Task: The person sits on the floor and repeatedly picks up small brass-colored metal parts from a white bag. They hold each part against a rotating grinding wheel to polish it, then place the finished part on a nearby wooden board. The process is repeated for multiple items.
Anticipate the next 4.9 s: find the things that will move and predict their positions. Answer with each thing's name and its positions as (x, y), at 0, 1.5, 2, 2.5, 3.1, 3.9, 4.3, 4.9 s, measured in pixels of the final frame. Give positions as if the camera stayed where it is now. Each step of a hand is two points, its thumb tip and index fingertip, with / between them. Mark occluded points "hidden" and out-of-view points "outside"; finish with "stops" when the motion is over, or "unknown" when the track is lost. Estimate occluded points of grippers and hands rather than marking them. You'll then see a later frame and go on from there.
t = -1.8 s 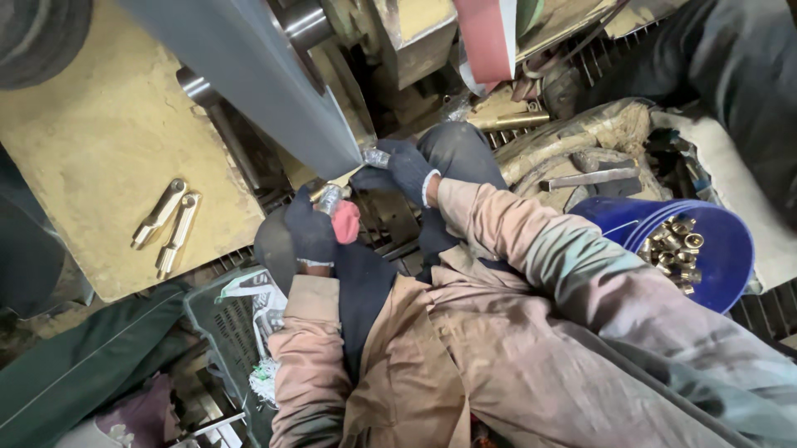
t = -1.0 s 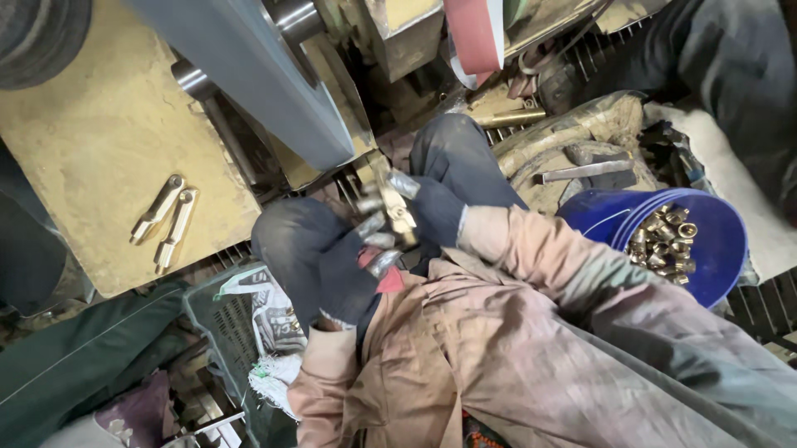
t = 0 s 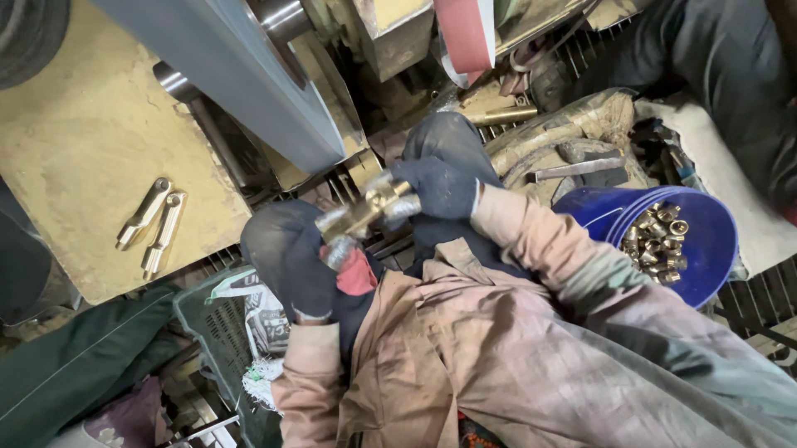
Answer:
brass metal handle part: (364, 210) (344, 172) (313, 208) (309, 183) (325, 176) (362, 210) (345, 166) (341, 161)
left hand: (335, 237)/(331, 223) (360, 202)/(340, 181) (317, 233)/(292, 222) (299, 199)/(289, 199) (313, 196)/(297, 197) (342, 238)/(327, 218) (311, 185)/(329, 191) (316, 180)/(329, 179)
right hand: (392, 215)/(373, 191) (351, 184)/(360, 156) (353, 200)/(335, 187) (337, 165)/(324, 165) (333, 175)/(321, 171) (390, 214)/(370, 187) (362, 162)/(351, 149) (357, 153)/(350, 143)

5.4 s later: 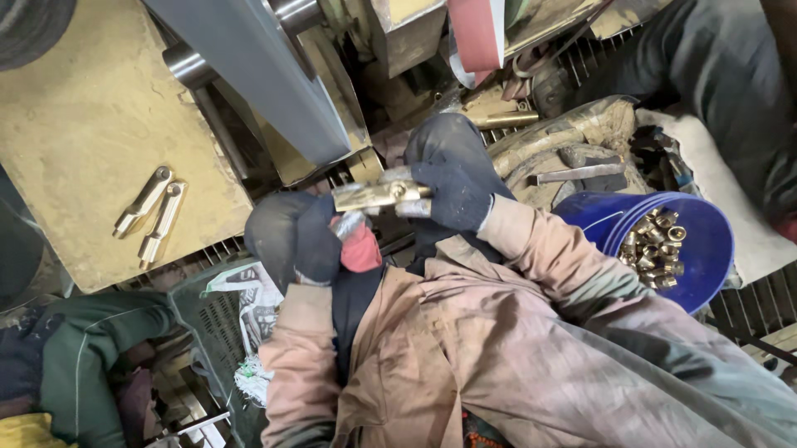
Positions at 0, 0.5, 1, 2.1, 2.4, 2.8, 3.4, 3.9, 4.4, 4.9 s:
brass metal handle part: (379, 194) (371, 156) (356, 156) (350, 155) (364, 151) (352, 155) (393, 198) (401, 228) (364, 160) (361, 175)
left hand: (348, 211)/(355, 202) (353, 176)/(357, 181) (351, 177)/(355, 179) (350, 175)/(354, 173) (358, 173)/(363, 170) (350, 175)/(355, 169) (358, 207)/(366, 194) (359, 233)/(368, 217) (337, 175)/(350, 181) (332, 178)/(340, 179)
right hand: (401, 212)/(388, 178) (390, 167)/(385, 141) (369, 155)/(364, 135) (364, 144)/(361, 136) (382, 143)/(383, 135) (363, 141)/(362, 135) (416, 220)/(407, 183) (429, 252)/(414, 206) (374, 156)/(369, 134) (379, 189)/(380, 172)

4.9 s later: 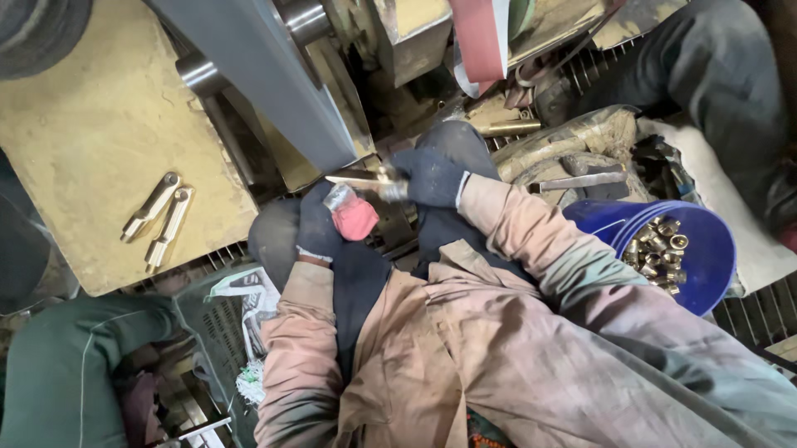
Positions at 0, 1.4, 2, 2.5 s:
brass metal handle part: (366, 182) (367, 209) (329, 262) (270, 303)
left hand: (337, 185)/(345, 186) (347, 207)/(356, 196) (279, 271)/(295, 247) (222, 322)/(234, 299)
right hand: (385, 196)/(385, 180) (386, 235)/(380, 212) (390, 258)/(367, 229) (390, 242)/(374, 226)

